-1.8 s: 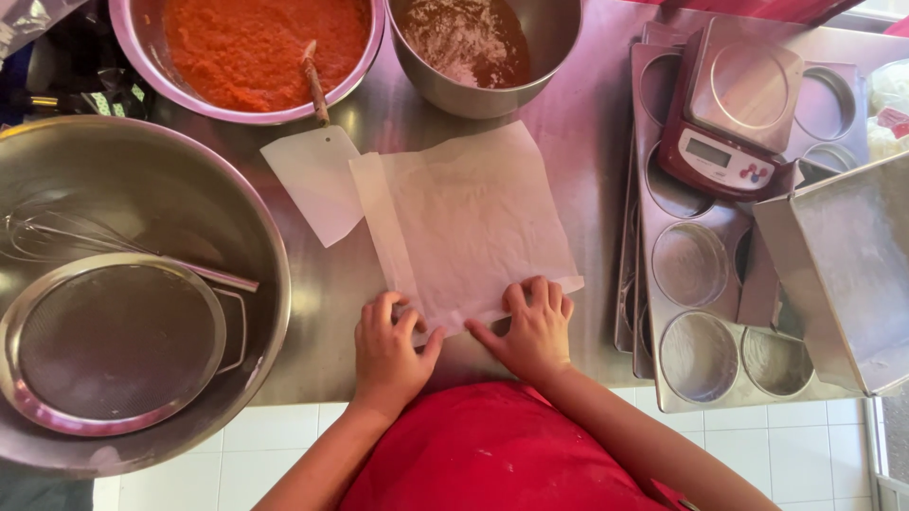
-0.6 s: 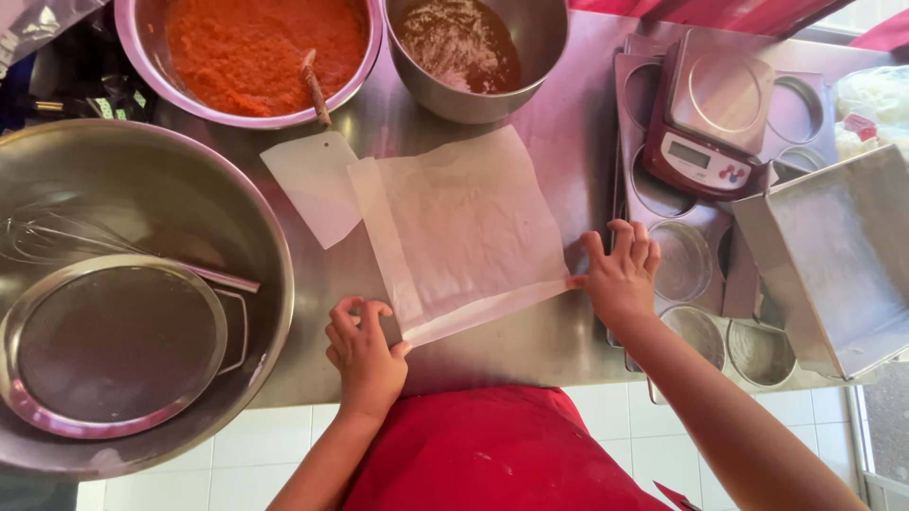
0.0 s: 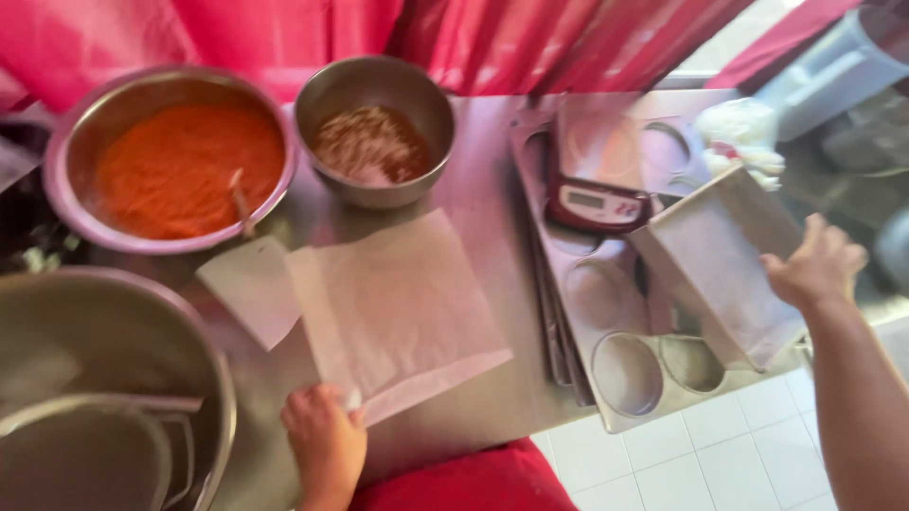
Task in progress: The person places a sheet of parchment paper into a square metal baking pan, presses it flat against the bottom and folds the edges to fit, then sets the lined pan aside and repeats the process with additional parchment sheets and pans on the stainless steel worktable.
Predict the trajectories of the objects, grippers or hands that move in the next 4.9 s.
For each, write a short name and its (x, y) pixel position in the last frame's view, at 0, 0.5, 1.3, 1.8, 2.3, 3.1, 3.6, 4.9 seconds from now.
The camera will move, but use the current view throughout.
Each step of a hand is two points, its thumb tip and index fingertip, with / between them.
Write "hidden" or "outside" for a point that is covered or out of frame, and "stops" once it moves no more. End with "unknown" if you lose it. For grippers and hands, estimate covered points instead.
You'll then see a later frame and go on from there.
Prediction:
white parchment paper sheet: (398, 312) (391, 342) (512, 231) (428, 335) (429, 336) (426, 338) (432, 338) (430, 348)
square metal baking pan: (727, 270) (727, 272) (555, 316) (426, 350) (426, 350) (426, 350) (426, 350) (426, 357)
left hand: (360, 409)/(336, 391) (361, 442)/(338, 373) (386, 417)/(375, 339) (369, 437)/(362, 387) (384, 438)/(365, 397) (361, 428)/(379, 410) (385, 436)/(391, 442) (406, 478)/(383, 480)
right hand: (766, 254)/(811, 220) (789, 269)/(823, 240) (545, 367)/(547, 342) (536, 337)/(518, 337) (520, 358)/(519, 326) (509, 360)/(508, 314) (484, 406)/(462, 380) (505, 440)/(493, 407)

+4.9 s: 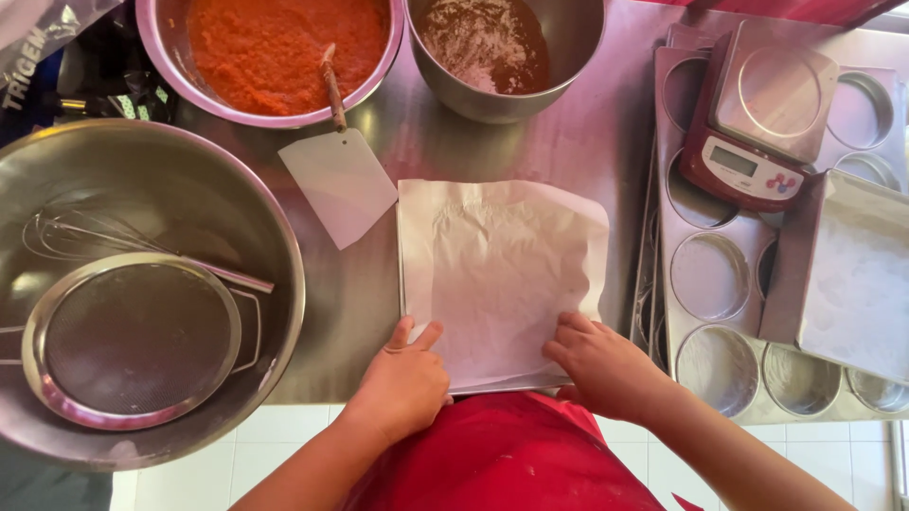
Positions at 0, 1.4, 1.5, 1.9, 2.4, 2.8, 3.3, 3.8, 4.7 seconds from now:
left hand: (446, 403)/(422, 397) (444, 396)/(422, 396) (444, 398)/(424, 393) (441, 399)/(423, 393) (441, 401)/(425, 394) (458, 338)/(447, 335) (435, 273)/(425, 232) (451, 298)/(424, 225) (446, 287)/(413, 219)
right hand: (556, 401)/(551, 364) (497, 340)/(480, 312) (475, 338)/(448, 302) (470, 337)/(420, 285) (445, 311)/(420, 260) (459, 303)/(437, 263) (461, 308)/(463, 240) (465, 310)/(480, 221) (472, 304)/(521, 215)

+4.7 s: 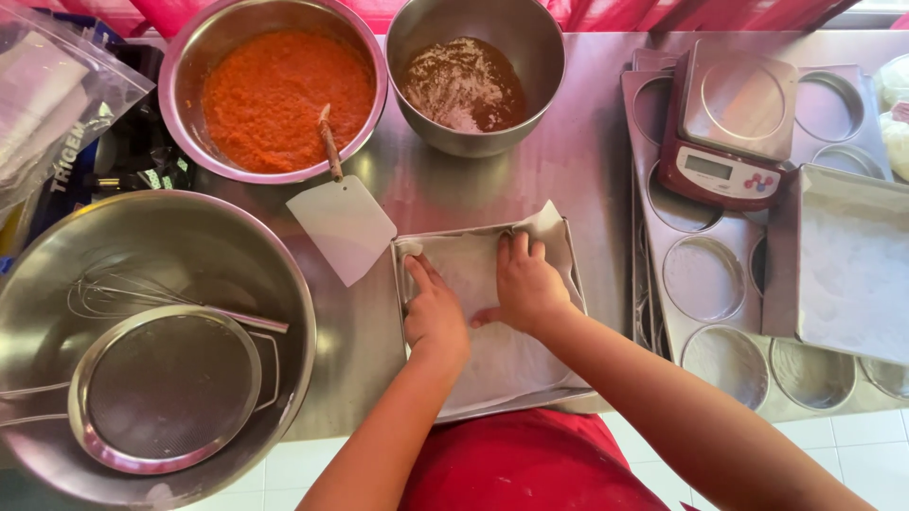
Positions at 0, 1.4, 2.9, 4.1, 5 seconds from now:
left hand: (450, 316)/(411, 255) (444, 308)/(432, 269) (394, 238)/(399, 238) (405, 245)/(407, 231) (398, 273)/(385, 240)
right hand: (476, 329)/(512, 239) (476, 323)/(514, 237) (480, 318)/(459, 246) (463, 374)/(419, 361) (431, 328)/(409, 272)

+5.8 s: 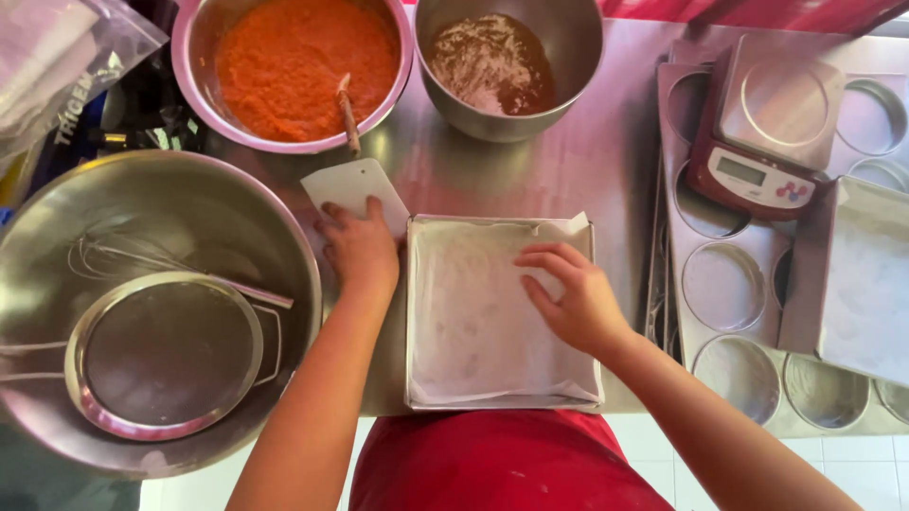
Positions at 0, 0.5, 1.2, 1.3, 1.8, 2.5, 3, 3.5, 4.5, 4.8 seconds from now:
square metal baking pan: (501, 312) (501, 312) (501, 312) (501, 312) (509, 301) (519, 297) (523, 293) (517, 283) (494, 258) (504, 276)
white plastic dough scraper: (355, 202) (365, 241) (428, 239) (438, 247) (478, 275) (481, 349) (496, 349) (518, 321) (589, 260) (574, 287)
left hand: (392, 234)/(367, 192) (375, 241)/(375, 198) (460, 230)/(457, 226) (493, 270)/(495, 270) (416, 396)/(419, 394) (427, 397)/(428, 397) (432, 392)/(436, 391) (426, 375)/(432, 379) (516, 368)/(516, 373) (459, 389)/(455, 400)
right hand: (524, 281)/(519, 263) (537, 286)/(529, 272) (520, 274)/(523, 210) (517, 277)/(505, 230) (503, 273)/(503, 247) (504, 344)/(499, 318) (522, 341)/(518, 313) (543, 330)/(544, 303) (615, 269)/(636, 246) (606, 297)/(614, 275)

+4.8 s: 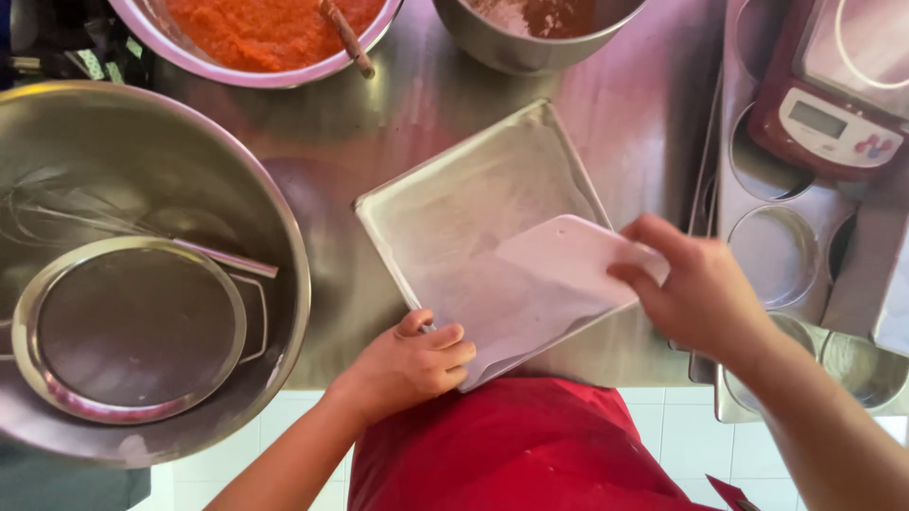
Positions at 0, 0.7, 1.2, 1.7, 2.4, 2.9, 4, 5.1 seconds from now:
square metal baking pan: (500, 244) (490, 253) (492, 248) (500, 242) (497, 228) (479, 220) (490, 228) (489, 235)
white plastic dough scraper: (579, 261) (484, 267) (499, 308) (502, 286) (531, 214) (529, 256) (515, 272) (671, 154)
left hand: (446, 367)/(441, 379) (436, 386)/(434, 395) (431, 373)/(447, 361) (438, 356)/(450, 333) (473, 339)/(483, 323) (467, 357)/(461, 365) (450, 378)/(466, 367) (453, 381)/(443, 361)
right hand: (614, 273)/(626, 248) (502, 251)/(482, 227) (514, 291)/(499, 267) (526, 280)/(515, 250) (553, 191)/(541, 177) (542, 232)/(526, 213) (531, 253)/(514, 229) (683, 171)/(733, 125)

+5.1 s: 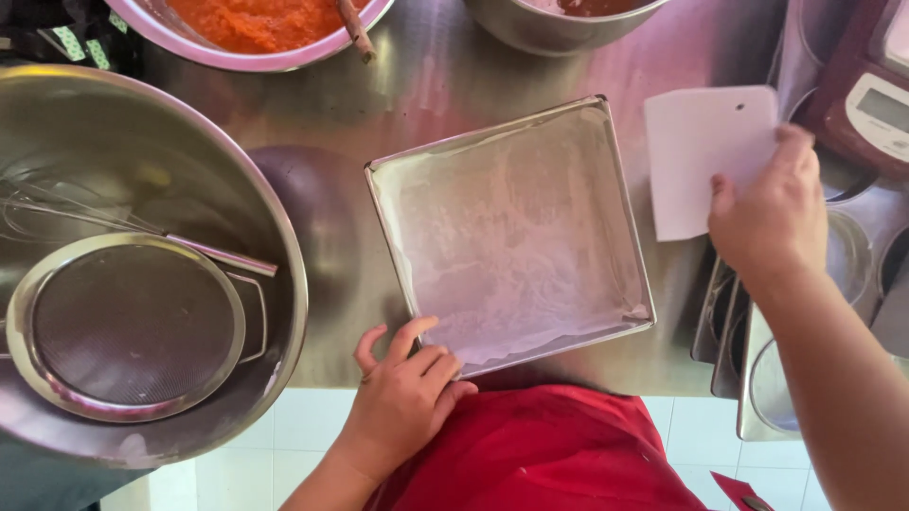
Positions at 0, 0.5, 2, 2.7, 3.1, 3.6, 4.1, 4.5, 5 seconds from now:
white parchment paper sheet: (511, 237) (511, 237) (511, 237) (518, 238) (518, 241) (513, 243) (509, 255) (536, 253) (536, 266)
square metal baking pan: (511, 237) (507, 232) (517, 228) (520, 237) (519, 240) (513, 243) (508, 255) (537, 253) (535, 266)
white plastic dough scraper: (710, 159) (685, 175) stops
left hand: (466, 386)/(457, 365) (462, 380)/(452, 369) (450, 364)/(461, 369) (454, 363)/(457, 367) (454, 358)/(456, 350) (458, 365)/(458, 366) (448, 382)/(448, 386) (443, 329)/(446, 330) (473, 369)/(470, 372)
right hand: (722, 179)/(783, 131) (495, 322)/(507, 302) (654, 330)/(635, 295) (552, 356)/(547, 348) (577, 351)/(571, 344) (597, 344)/(591, 341) (627, 330)/(619, 333) (653, 304)/(628, 277) (596, 392)/(590, 381)

